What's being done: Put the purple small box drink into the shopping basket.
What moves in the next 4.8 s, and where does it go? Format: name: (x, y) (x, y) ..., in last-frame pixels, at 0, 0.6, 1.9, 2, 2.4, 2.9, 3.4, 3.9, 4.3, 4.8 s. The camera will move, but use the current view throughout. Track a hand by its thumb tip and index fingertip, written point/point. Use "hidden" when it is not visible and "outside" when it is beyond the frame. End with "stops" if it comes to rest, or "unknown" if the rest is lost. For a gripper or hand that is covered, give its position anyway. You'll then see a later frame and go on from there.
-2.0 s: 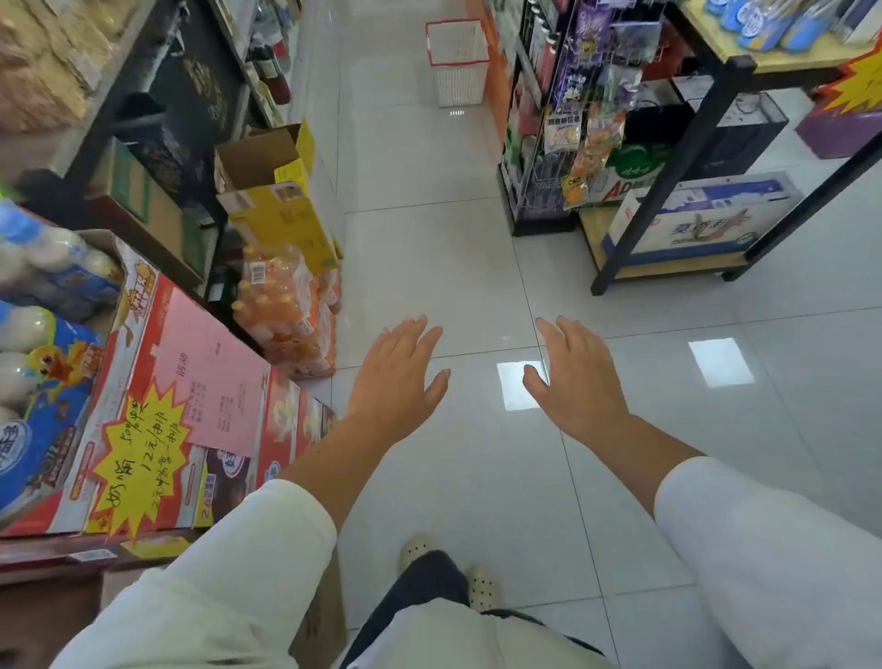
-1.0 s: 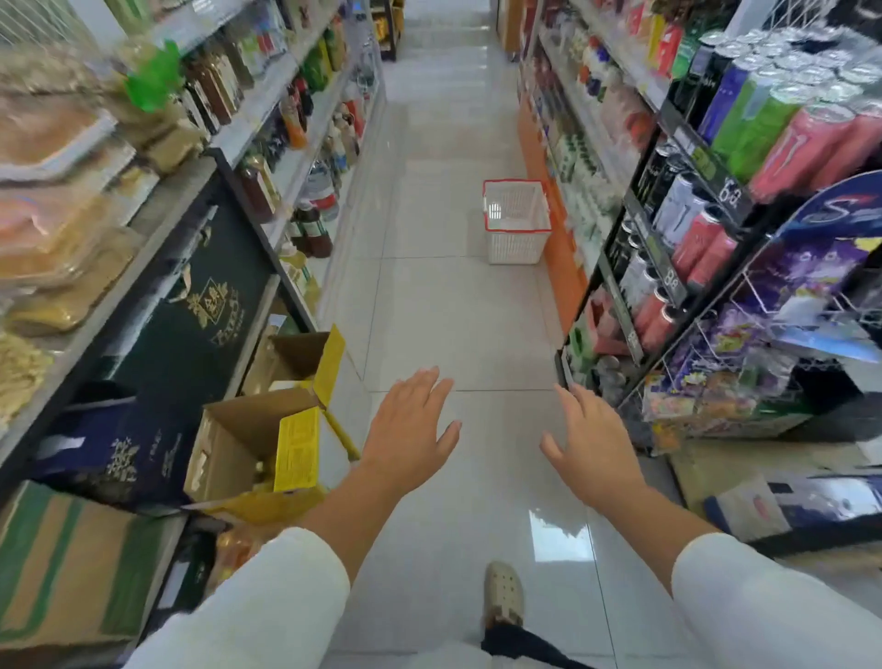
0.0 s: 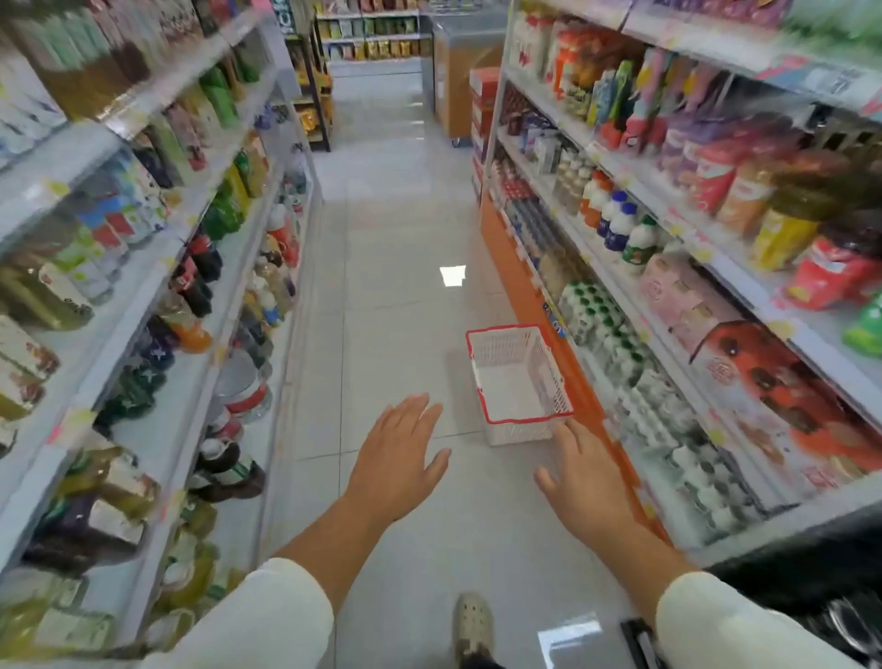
left hand: (448, 445)/(437, 403) (429, 217)/(430, 197) (550, 44)/(567, 27) (555, 29)/(573, 15) outside outside outside outside outside outside
right hand: (542, 471)/(558, 430) (484, 239)/(503, 221) (569, 49)/(592, 28) (573, 35)/(595, 12) outside outside outside outside outside outside

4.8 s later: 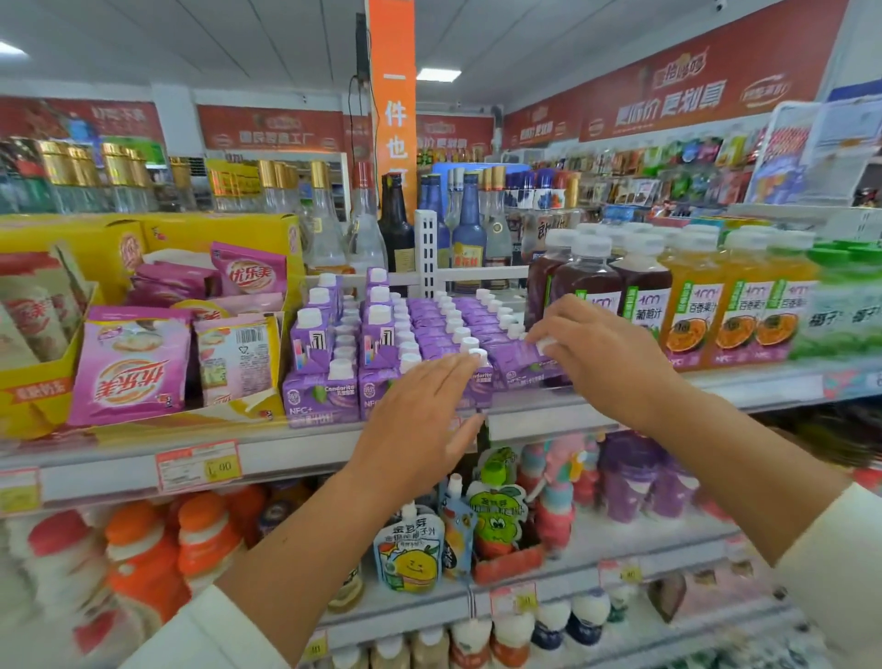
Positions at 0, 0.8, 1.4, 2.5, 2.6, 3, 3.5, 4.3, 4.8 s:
small purple juice carton with white cap: (524, 363) (388, 492) (331, 501) (392, 491) (394, 488) (411, 495) (433, 472) (524, 365) (523, 376)
left hand: (485, 411)/(476, 352) (372, 539)/(362, 450) (333, 546)/(321, 482) (362, 514)/(376, 467) (369, 516)/(376, 467) (381, 512)/(395, 467) (421, 484)/(417, 435) (454, 411)/(449, 371) (467, 396)/(461, 358)
right hand: (551, 339)/(527, 334) (402, 485)/(396, 440) (356, 472)/(356, 459) (415, 494)/(401, 465) (419, 487)/(414, 460) (406, 504)/(415, 459) (457, 475)/(446, 438) (537, 352)/(519, 336) (528, 324)/(508, 323)

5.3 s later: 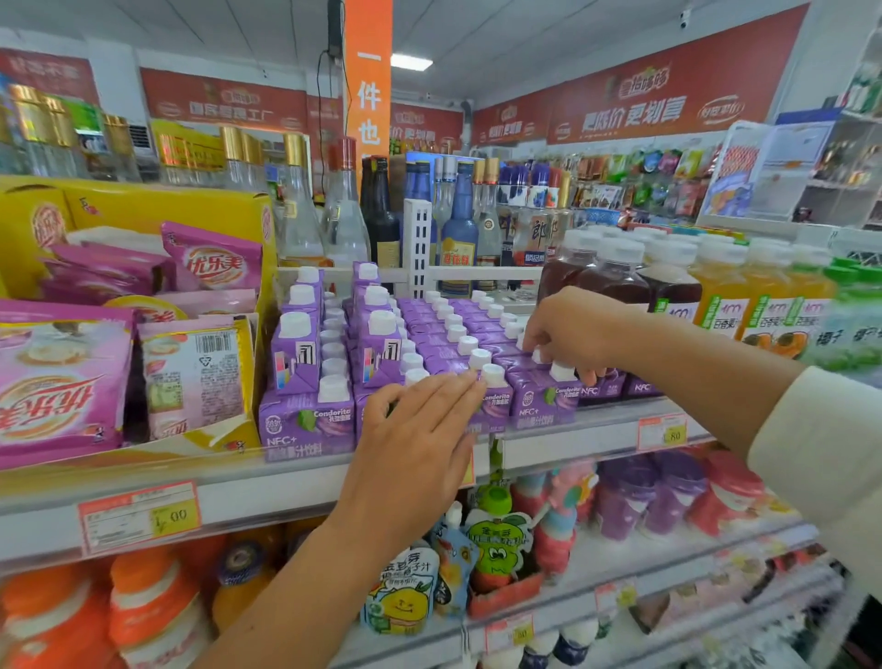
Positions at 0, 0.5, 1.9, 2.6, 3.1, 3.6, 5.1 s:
small purple juice carton with white cap: (526, 363) (549, 318) (402, 573) (395, 549) (411, 571) (449, 530) (526, 365)
left hand: (471, 430)/(477, 381) (490, 424)/(480, 362) (397, 578)/(389, 512) (375, 608)/(378, 526) (390, 601)/(385, 524) (440, 560)/(421, 492) (447, 435)/(455, 383)
right hand: (565, 339)/(529, 347) (581, 275)/(556, 275) (383, 637)/(389, 542) (389, 626)/(416, 504) (446, 596)/(411, 542) (505, 555)/(470, 497) (531, 326)/(506, 323)

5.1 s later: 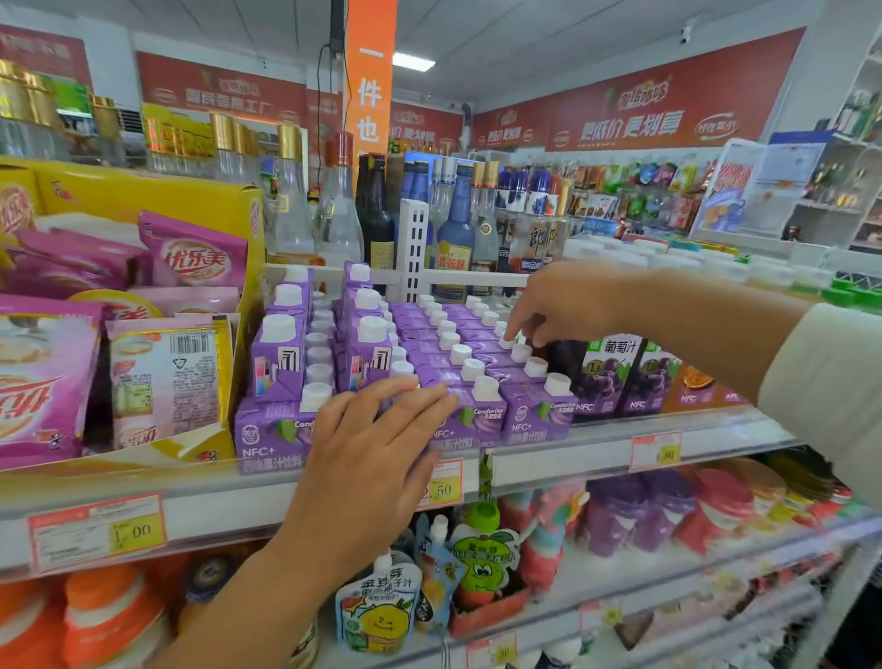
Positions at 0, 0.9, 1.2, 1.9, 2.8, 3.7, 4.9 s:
small purple juice carton with white cap: (506, 360) (528, 326) (505, 454) (411, 562) (414, 609) (425, 602) (516, 334)
left hand: (436, 450)/(447, 395) (439, 445)/(451, 393) (494, 504)/(464, 396) (365, 609)/(369, 526) (392, 641)/(389, 569) (435, 643)/(401, 551) (430, 446)/(432, 399)
right hand: (528, 338)/(502, 333) (549, 292)/(526, 288) (520, 400)/(501, 400) (418, 597)/(432, 579) (450, 610)/(446, 541) (489, 602)/(457, 555) (536, 307)/(520, 308)

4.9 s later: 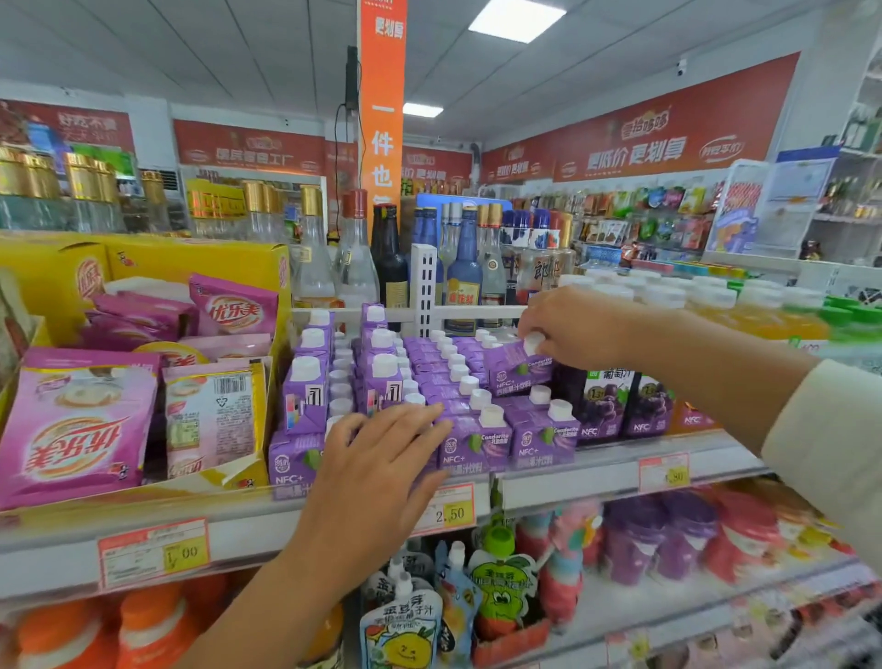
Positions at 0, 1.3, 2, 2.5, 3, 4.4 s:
small purple juice carton with white cap: (518, 364) (512, 390) stops
small purple juice carton with white cap: hidden (495, 364) (463, 535) (397, 605) (400, 649) outside
left hand: (441, 470)/(443, 427) (438, 479)/(442, 427) (454, 572)/(441, 520) (376, 636)/(396, 591) outside/(404, 608) outside/(414, 628)
right hand: (535, 339)/(522, 340) (515, 337)/(496, 341) (510, 524)/(487, 470) (401, 649)/(427, 558) outside/(394, 617) outside/(423, 655)

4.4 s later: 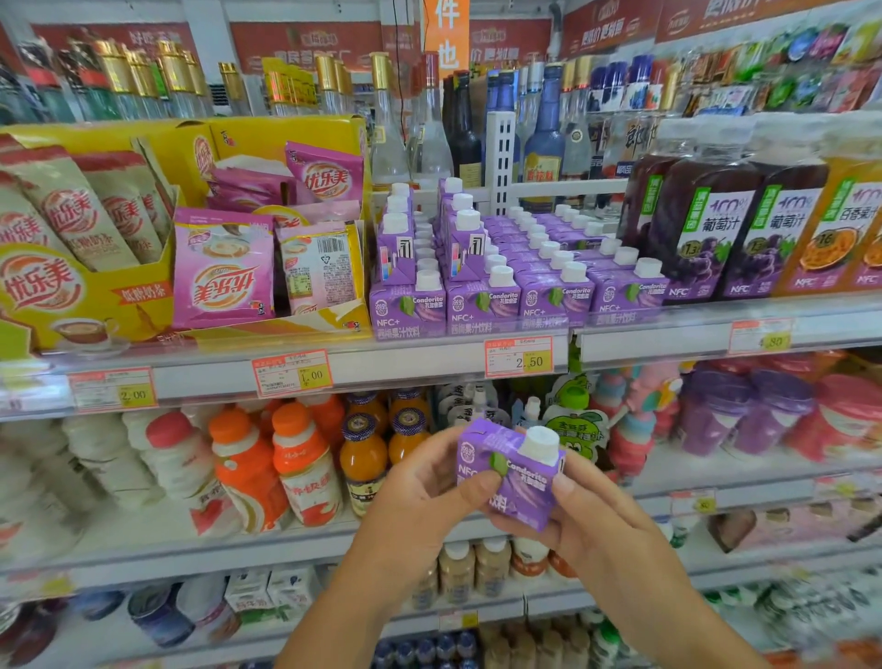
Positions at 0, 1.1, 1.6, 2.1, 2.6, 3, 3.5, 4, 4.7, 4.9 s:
small purple juice carton with white cap: (509, 470) (591, 233) (584, 216) (588, 220) (581, 246) stops
small purple juice carton with white cap: hidden hidden hidden hidden (570, 230) (574, 234) (566, 182) (556, 280) (500, 377) (484, 395)
left hand: (499, 481)/(501, 431) (548, 272)/(533, 216) (476, 251)/(470, 211) (471, 256)/(467, 209) (473, 257)/(467, 210) (471, 257)/(467, 209) (476, 254)/(471, 210) (557, 290)/(528, 247) (470, 398)/(492, 370) (459, 407)/(471, 378)
right hand: (556, 509)/(510, 439) (622, 204)/(593, 203) (601, 181)/(582, 189) (606, 176)/(587, 188) (598, 202)/(573, 210) (593, 224)/(572, 224) (580, 146)/(565, 148) (571, 240)/(557, 234) (480, 427)/(514, 367) (462, 443)/(495, 383)

